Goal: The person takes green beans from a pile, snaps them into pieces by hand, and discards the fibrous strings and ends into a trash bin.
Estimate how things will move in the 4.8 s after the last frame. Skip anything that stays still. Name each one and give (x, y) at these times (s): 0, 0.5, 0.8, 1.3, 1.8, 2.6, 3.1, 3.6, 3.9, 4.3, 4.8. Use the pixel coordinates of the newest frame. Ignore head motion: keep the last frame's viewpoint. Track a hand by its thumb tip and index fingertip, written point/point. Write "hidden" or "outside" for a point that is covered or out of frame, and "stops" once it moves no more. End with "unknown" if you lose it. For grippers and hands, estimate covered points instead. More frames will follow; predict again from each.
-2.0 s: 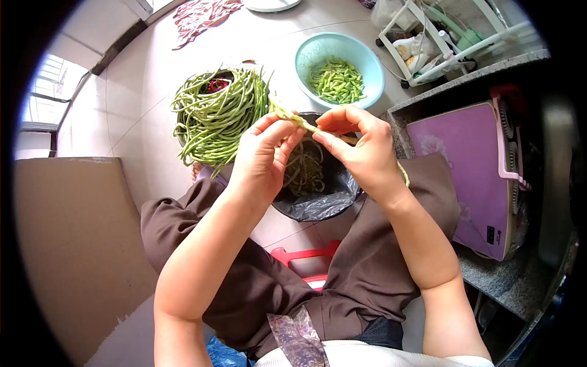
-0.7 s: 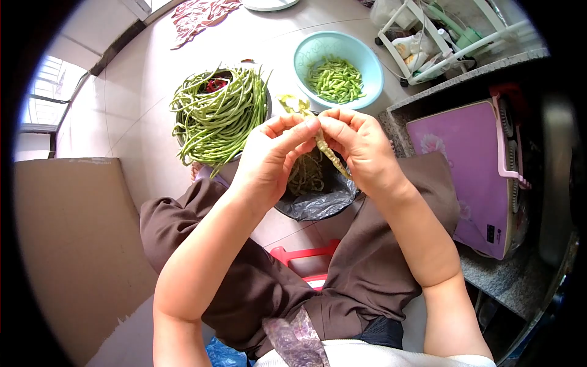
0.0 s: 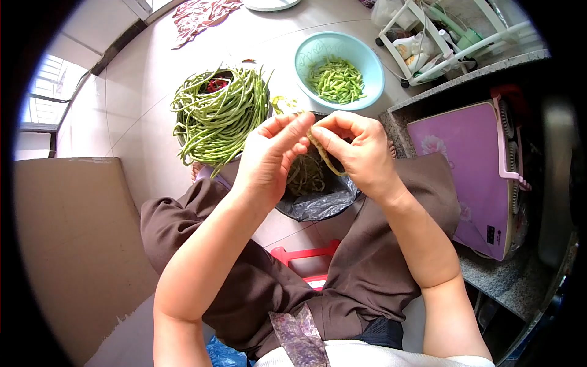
pale green bean pod: (312, 136) (319, 130) (308, 122) (314, 140) (311, 124) (326, 123) (329, 152) hidden hidden hidden hidden
left hand: (303, 118)/(304, 118) (309, 121)/(306, 118) (294, 112)/(290, 106) (311, 124)/(305, 130) (310, 130)/(307, 133) (308, 131)/(314, 130) (254, 108)/(267, 124) (310, 149)/(319, 146) (325, 176)/(328, 156) (324, 174)/(323, 167) (294, 148)/(288, 155)
right hand: (318, 132)/(314, 135) (326, 114)/(316, 120) (325, 125)/(316, 131) (321, 131)/(315, 136) (322, 136)/(320, 139) (339, 123)/(335, 127) (362, 129)/(365, 135) (305, 134)/(282, 134) (318, 127)/(308, 121) (376, 71)/(368, 80) (282, 88)/(277, 82)

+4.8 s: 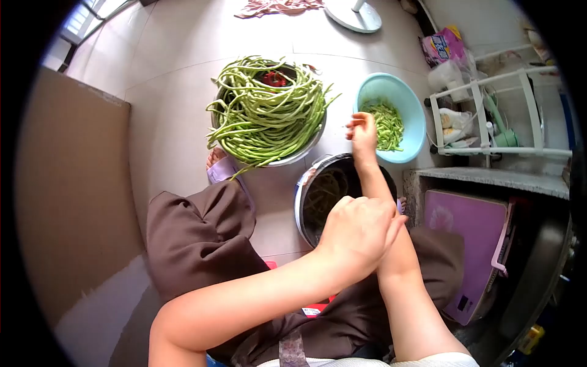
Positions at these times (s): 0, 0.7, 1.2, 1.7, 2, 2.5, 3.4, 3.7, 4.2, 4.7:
long green bean: hidden (285, 106) (283, 95) (362, 50) (459, 115) (429, 192) (427, 226) (427, 229) (434, 235) (419, 205)
left hand: (399, 218)/(386, 219) (381, 200)/(380, 192) (379, 197)/(378, 195) (380, 205)/(379, 201) (411, 222)/(409, 190) (443, 229)/(440, 217) (402, 223)/(424, 211) (421, 233)/(435, 220) (425, 237)/(438, 228) (431, 194)/(432, 181)
right hand: (355, 123)/(353, 115) (282, 119)/(282, 114) (283, 101)/(287, 95) (390, 60)/(381, 64) (486, 136)/(464, 132) (429, 192)/(412, 205) (442, 232)/(450, 227) (439, 228)/(448, 230) (442, 232)/(449, 231) (432, 228)/(434, 221)

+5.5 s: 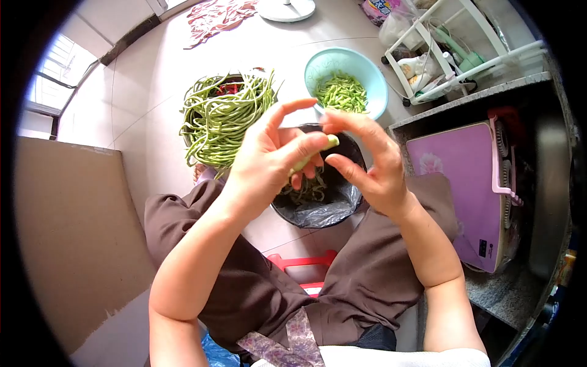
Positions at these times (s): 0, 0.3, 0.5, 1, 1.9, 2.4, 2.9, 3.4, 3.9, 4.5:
long green bean: (307, 158) (335, 133) (336, 131) (322, 138) (298, 130) (292, 133) (278, 133) (230, 127) (162, 281) (313, 193)
left hand: (323, 133)/(315, 105) (324, 146)/(324, 128) (328, 142)/(332, 124) (329, 144)/(332, 127) (311, 135)/(313, 117) (313, 134)/(316, 118) (261, 91)/(280, 76) (64, 142)/(68, 113) unknown
right hand: (332, 153)/(333, 119) (362, 136)/(362, 120) (356, 133)/(358, 119) (352, 129)/(352, 128) (340, 124)/(331, 126) (337, 129)/(329, 129) (313, 160)/(313, 165) (329, 163)/(332, 165) (333, 174)/(333, 172) (364, 156)/(358, 152)

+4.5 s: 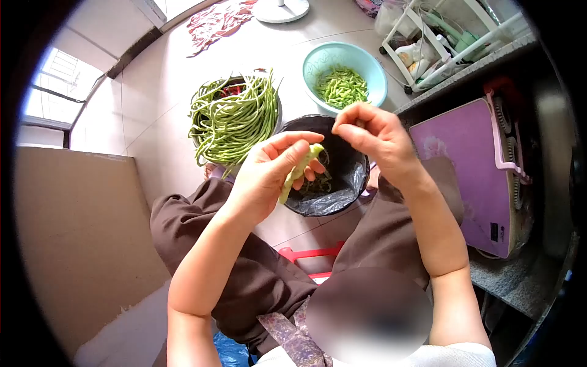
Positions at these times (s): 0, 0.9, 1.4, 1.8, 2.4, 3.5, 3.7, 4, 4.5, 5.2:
long green bean: (297, 169) (308, 161) (315, 143) (298, 159) (266, 141) (310, 144) (303, 133) (312, 139) (313, 138) (301, 133)
handful of snapped bean pieces: hidden hidden (361, 105) (352, 131) (321, 183) (367, 136) (374, 131) (362, 133) (347, 138) (341, 132)
left hand: (305, 141)/(319, 138) (313, 166)/(314, 155) (317, 151)/(319, 138) (302, 135)/(315, 132) (250, 108)/(268, 105) (314, 153)/(312, 126) (302, 145)/(299, 129) (298, 144)/(303, 132) (311, 143)/(311, 135) (298, 135)/(304, 127)
right hand: (341, 130)/(336, 128) (330, 156)/(329, 150) (369, 90)/(356, 93) (319, 133)/(321, 128) (303, 185)/(305, 178) (341, 136)/(337, 128) (346, 136)/(344, 125) (337, 143)/(336, 124) (324, 137)/(331, 137) (313, 136)/(316, 123)

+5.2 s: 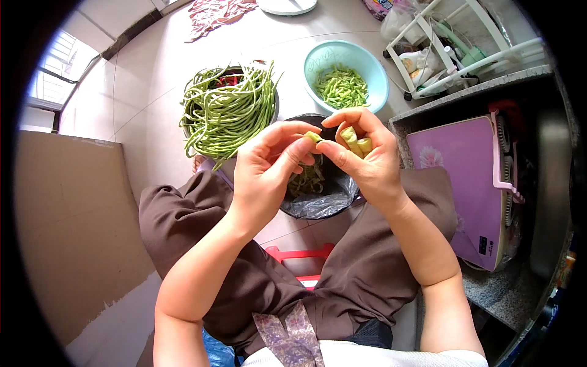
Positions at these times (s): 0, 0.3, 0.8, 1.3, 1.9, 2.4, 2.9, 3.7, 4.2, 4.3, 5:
long green bean: (311, 139) (317, 138) (311, 150) (316, 143) (307, 135) (281, 176) (230, 159) (244, 171) (294, 136) (289, 133) (302, 129)
handful of snapped bean pieces: (355, 142) (383, 125) (356, 148) (371, 131) (357, 139) (341, 167) hidden hidden hidden hidden hidden
left hand: (309, 141)/(314, 132) (315, 153)/(311, 135) (313, 158)/(311, 143) (319, 152)/(318, 138) (309, 139)/(311, 133) (293, 130)/(307, 133) (239, 109)/(252, 104) (253, 106)/(261, 97) (302, 143)/(306, 113) (309, 152)/(301, 122) (299, 137)/(301, 121)
right hand: (325, 144)/(329, 130) (356, 122)/(357, 120) (341, 147)/(344, 141) (344, 127)/(342, 128) (325, 137)/(326, 131) (315, 154)/(323, 153) (317, 180)/(322, 174) (384, 76)/(385, 81) (315, 133)/(308, 118) (344, 110)/(346, 96) (335, 124)/(339, 118)

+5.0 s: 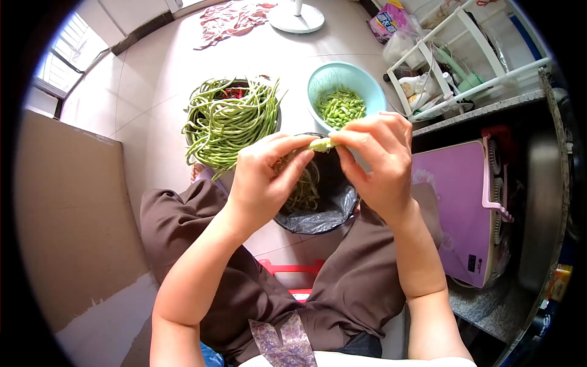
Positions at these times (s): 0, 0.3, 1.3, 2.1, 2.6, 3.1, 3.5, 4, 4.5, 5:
long green bean: (312, 148) (315, 145) (310, 147) (314, 152) (310, 171) (305, 168) (307, 179) (276, 153) (265, 164) (334, 157)
short snapped bean piece: hidden hidden hidden hidden (368, 126) (366, 155) (348, 171) (360, 165) (372, 159) (386, 153)
left hand: (308, 155)/(310, 140) (309, 151)/(312, 137) (302, 150)/(309, 157) (318, 155)/(322, 143) (319, 150)/(323, 143) (312, 146)/(316, 140) (305, 142)/(316, 144) (260, 113)/(276, 115) (271, 114)/(293, 118) (331, 157)/(336, 150)
right hand: (342, 146)/(346, 141) (327, 151)/(339, 135) (342, 150)/(338, 138) (344, 144)/(333, 143) (382, 123)/(369, 118) (337, 152)/(344, 151) (329, 157)/(334, 158) (314, 197)/(320, 197) (333, 169)/(335, 172) (353, 152)/(355, 145)

